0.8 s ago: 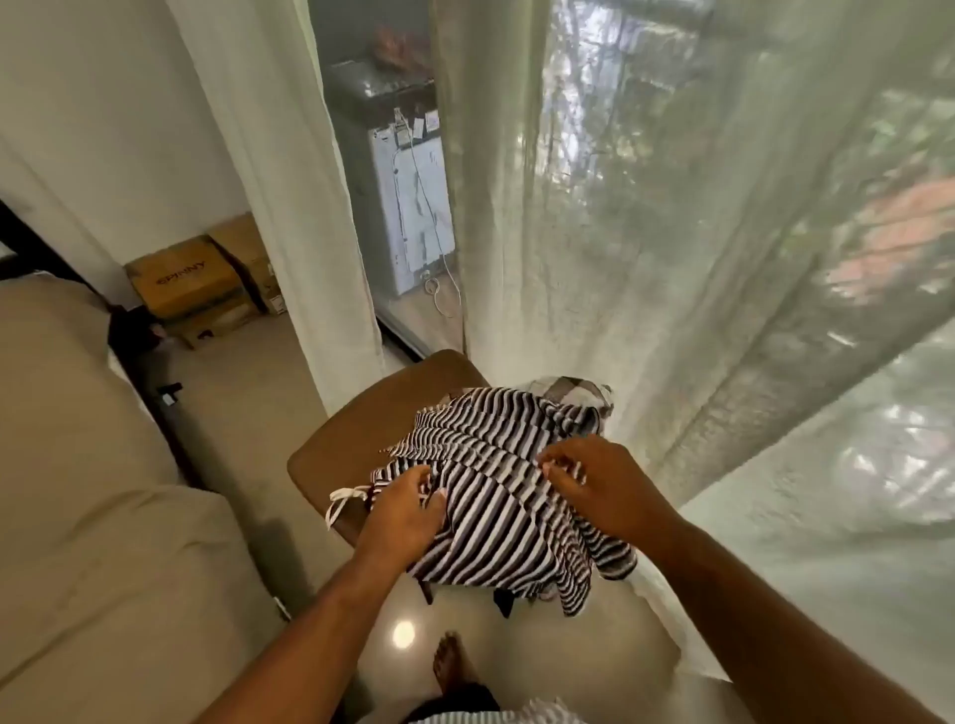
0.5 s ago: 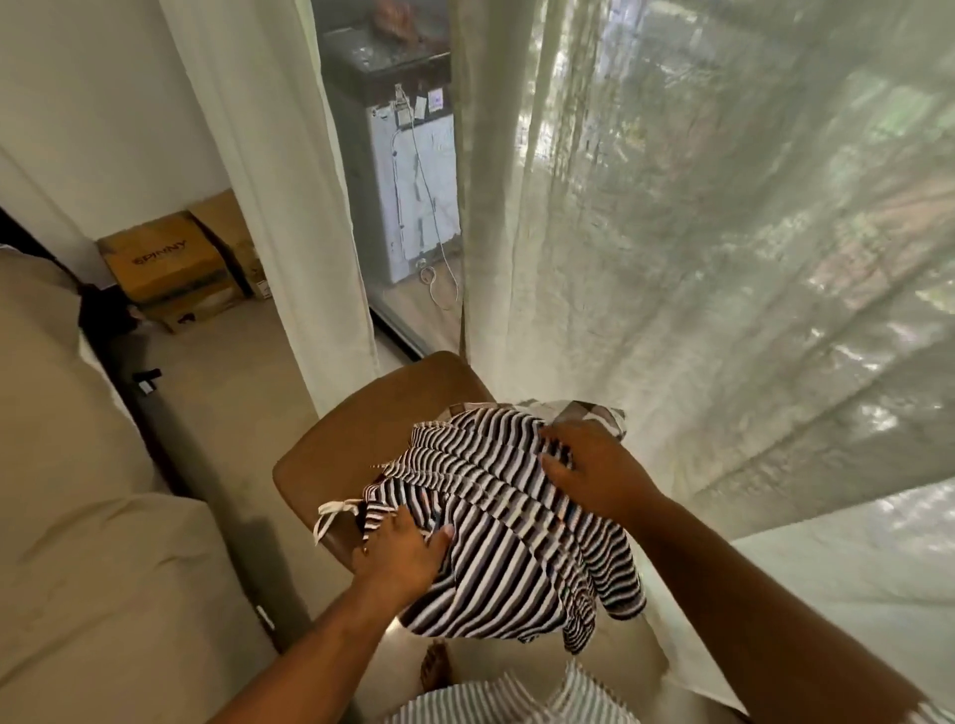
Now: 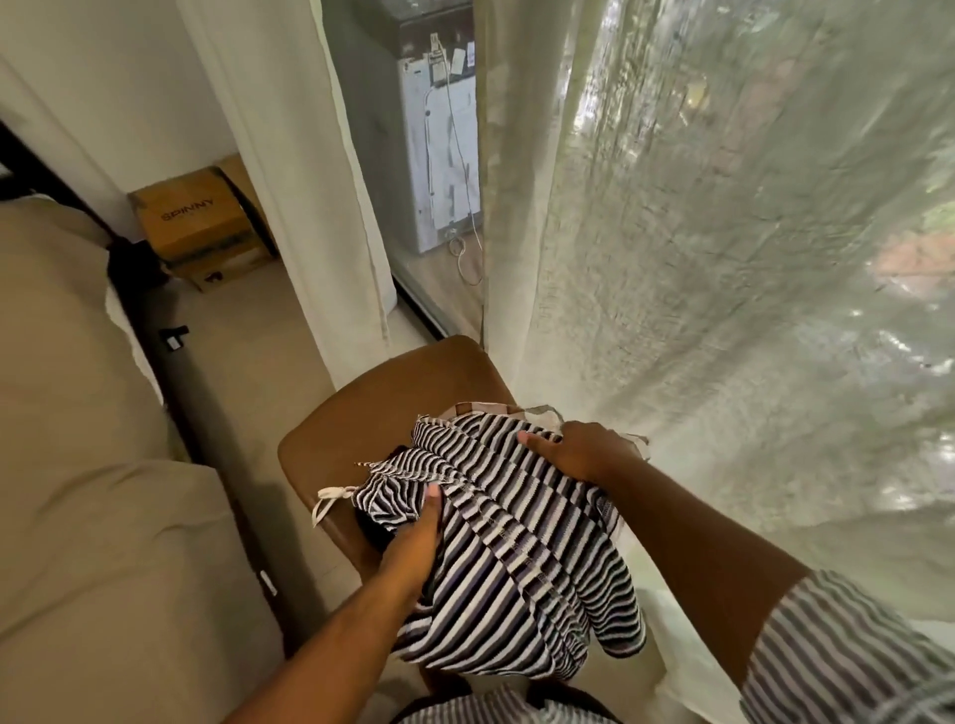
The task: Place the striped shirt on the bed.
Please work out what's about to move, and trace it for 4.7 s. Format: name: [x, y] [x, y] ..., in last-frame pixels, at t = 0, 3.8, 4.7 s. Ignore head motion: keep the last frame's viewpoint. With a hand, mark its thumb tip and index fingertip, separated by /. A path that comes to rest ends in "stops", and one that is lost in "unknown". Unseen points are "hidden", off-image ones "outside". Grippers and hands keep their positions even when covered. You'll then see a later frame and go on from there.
striped shirt: [507, 545] outside outside
pile of clothes with plaid shirt: [500, 411] outside outside

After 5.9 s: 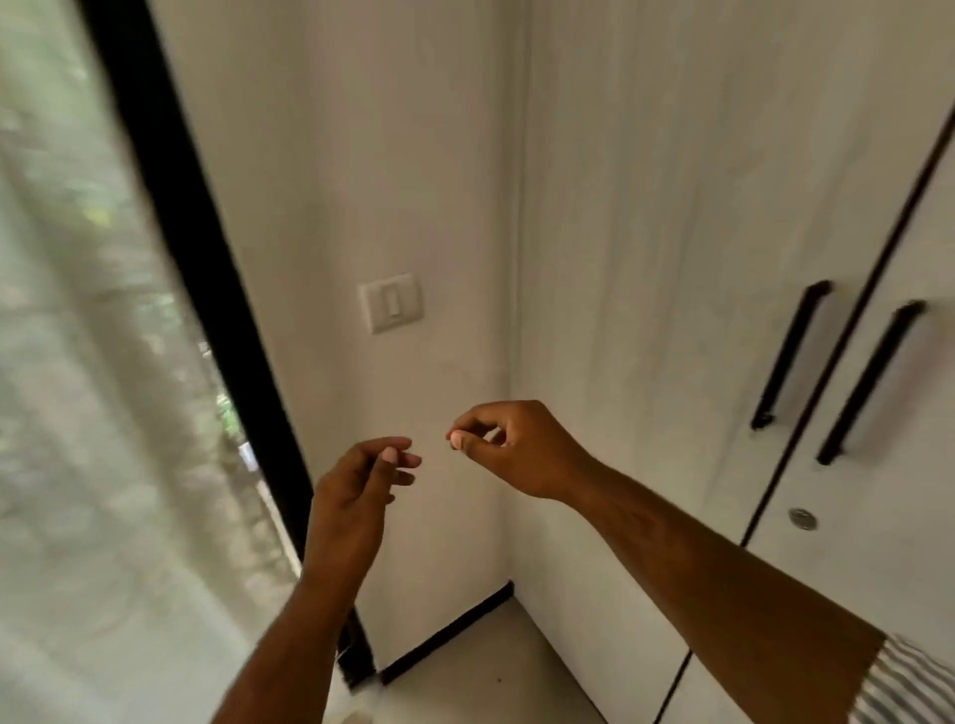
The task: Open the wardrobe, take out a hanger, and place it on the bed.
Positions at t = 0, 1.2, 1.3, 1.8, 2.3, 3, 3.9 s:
left wardrobe door: [679, 328] [678, 211] [682, 216] [632, 210] [574, 192] [400, 266] [376, 287]
right wardrobe door: [880, 478] outside outside outside outside hidden hidden
left hand: [390, 450]/[411, 444] [818, 326]/[826, 336] [816, 331]/[829, 344] [809, 343]/[814, 352] [696, 384]/[711, 387] [433, 398]/[453, 397] [422, 524]/[461, 480]
right hand: [456, 435]/[450, 435] [874, 349]/[862, 356] [873, 354]/[863, 362] [869, 349]/[848, 360] [853, 420]/[814, 441] outside outside

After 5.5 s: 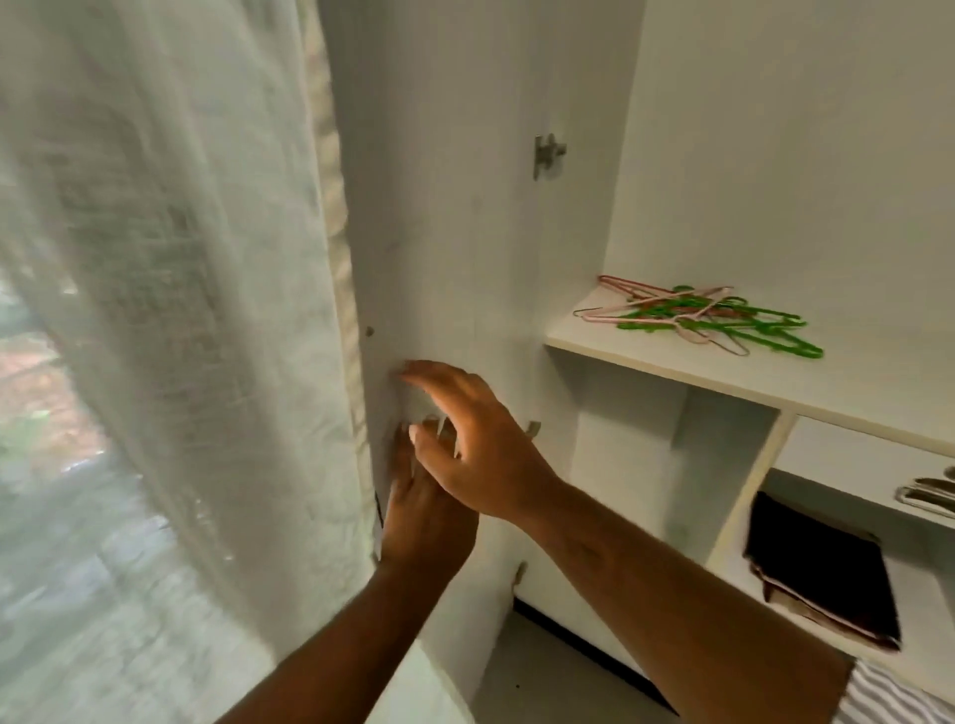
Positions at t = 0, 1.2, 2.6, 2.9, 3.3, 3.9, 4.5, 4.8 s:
left wardrobe door: [440, 313] [480, 337] stops
bunch of plastic hangers: [686, 313] [686, 313] [714, 247] [733, 237] [738, 233] [741, 281] [757, 180] [731, 182]
green plastic hanger: [754, 328] [754, 328] [754, 328] [782, 320] [809, 309] [820, 318] [787, 228] [733, 234]
left hand: [473, 471]/[467, 439] [743, 361]/[742, 337] [698, 252]/[695, 253] [702, 248]/[698, 255] [707, 229]/[702, 235] [748, 313]/[751, 297] [767, 215]/[760, 211] [763, 214]/[756, 207]
right hand: [411, 427]/[402, 372] [774, 337]/[770, 313] [757, 312]/[767, 285] [785, 317]/[781, 322] [816, 309]/[814, 312] [816, 315]/[816, 321] [824, 267]/[814, 267] [759, 243]/[744, 256]

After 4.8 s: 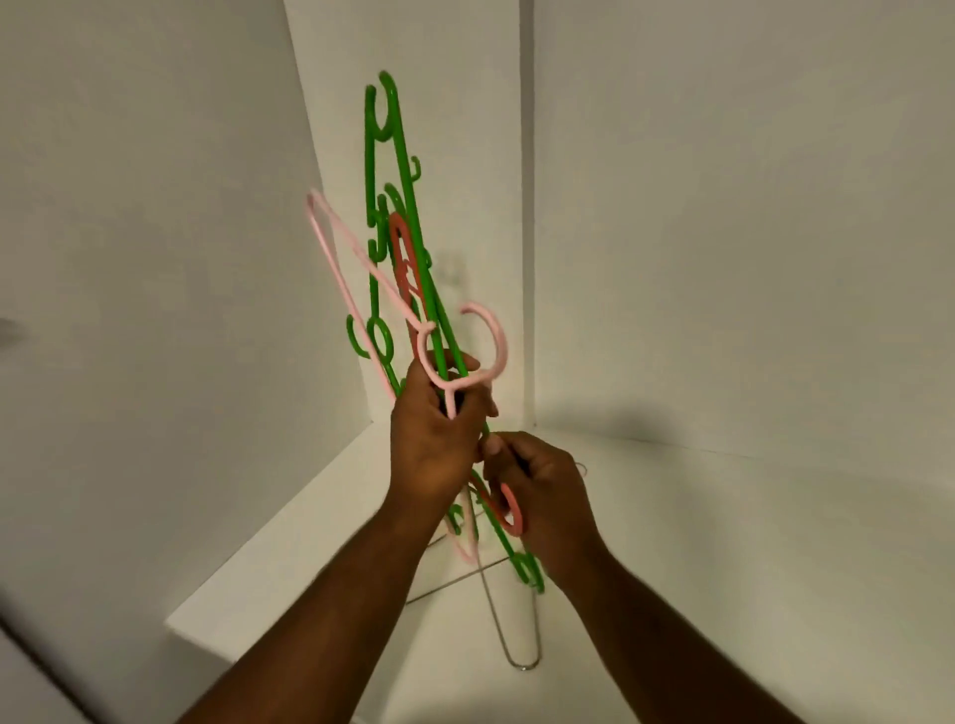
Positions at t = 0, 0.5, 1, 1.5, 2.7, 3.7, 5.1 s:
bunch of plastic hangers: [403, 328] [319, 355] [351, 402] [449, 451] [608, 484] hidden hidden
wire hangers: [492, 582] [492, 582] [463, 555] [556, 465] [696, 578] hidden hidden
left hand: [484, 381]/[470, 367] [377, 385]/[374, 354] [402, 411]/[405, 394] [476, 374]/[491, 371] [688, 428]/[681, 407] unknown
right hand: [488, 437]/[473, 458] [511, 526]/[566, 511] [519, 520]/[522, 518] [573, 397]/[558, 396] [615, 580]/[606, 580] unknown

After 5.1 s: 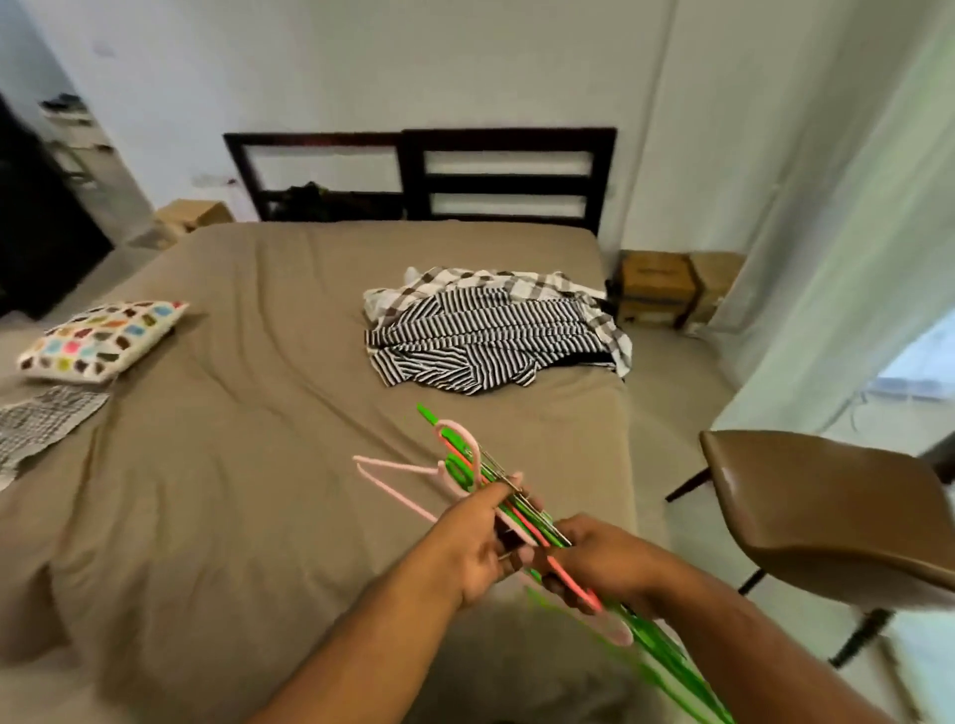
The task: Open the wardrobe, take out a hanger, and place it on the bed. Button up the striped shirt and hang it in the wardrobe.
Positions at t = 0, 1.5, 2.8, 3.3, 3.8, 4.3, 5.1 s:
striped shirt: [470, 337] [470, 337] [470, 337] [479, 327] [392, 264] [282, 325] [260, 375]
bunch of plastic hangers: [515, 522] [521, 458] [502, 480] stops
wire hangers: [530, 511] [520, 459] [477, 504] stops
left hand: [525, 479]/[536, 502] [372, 417]/[376, 423] [456, 407]/[458, 406] [438, 353]/[443, 353] [342, 147]/[352, 143] [163, 188]/[170, 180] [154, 231]/[162, 241]
right hand: [522, 555]/[540, 578] [466, 470]/[473, 463] [478, 452]/[477, 449] [503, 445]/[496, 444] [418, 295]/[461, 270] [285, 253]/[284, 263] [294, 360]/[297, 368]

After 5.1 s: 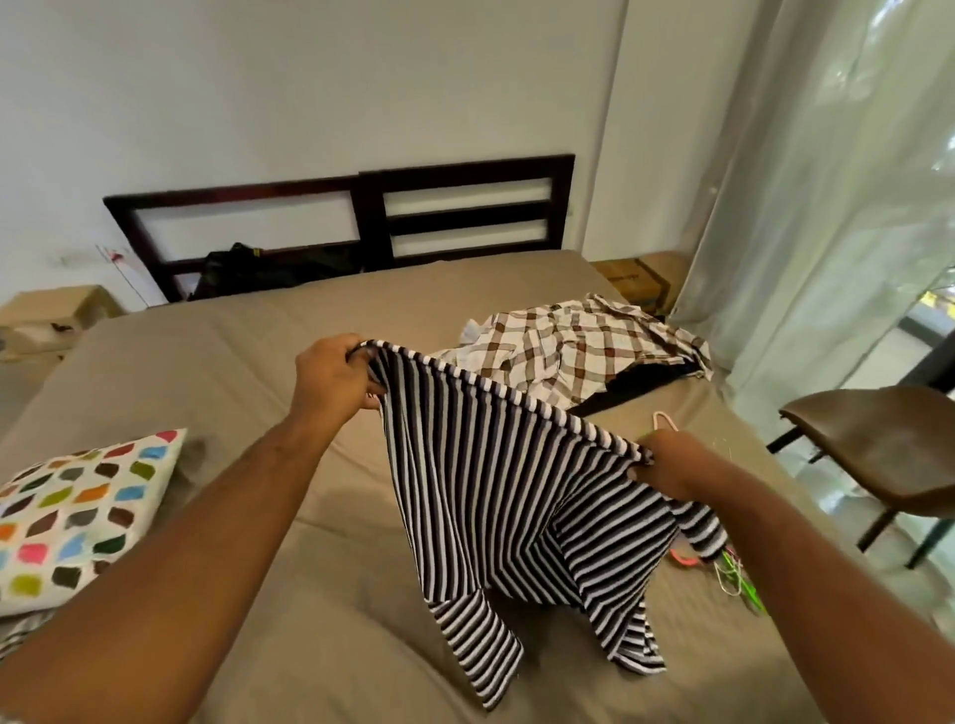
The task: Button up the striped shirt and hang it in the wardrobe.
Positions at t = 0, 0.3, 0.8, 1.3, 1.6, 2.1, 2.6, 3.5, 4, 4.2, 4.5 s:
striped shirt: [522, 500] [550, 471] [490, 421] [376, 620] [376, 620] [385, 612] [368, 618] [372, 611] [359, 603] [355, 600] [362, 603]
left hand: [361, 351]/[377, 361] [407, 333]/[420, 338] [316, 322]/[334, 322] [217, 702]/[213, 711] [318, 654]/[323, 645] [402, 657]/[387, 619] [368, 700]/[377, 682] [370, 608]/[364, 594] [196, 599]/[192, 586] [212, 623]/[200, 607] [326, 579]/[315, 561]
right hand: [628, 469]/[640, 477] [659, 400]/[644, 396] [425, 470]/[406, 460] outside [470, 608]/[470, 594] [490, 571]/[496, 554] [381, 663]/[375, 641] [414, 673]/[419, 668] [406, 636]/[407, 649] [395, 569]/[398, 574] [370, 545]/[400, 526]

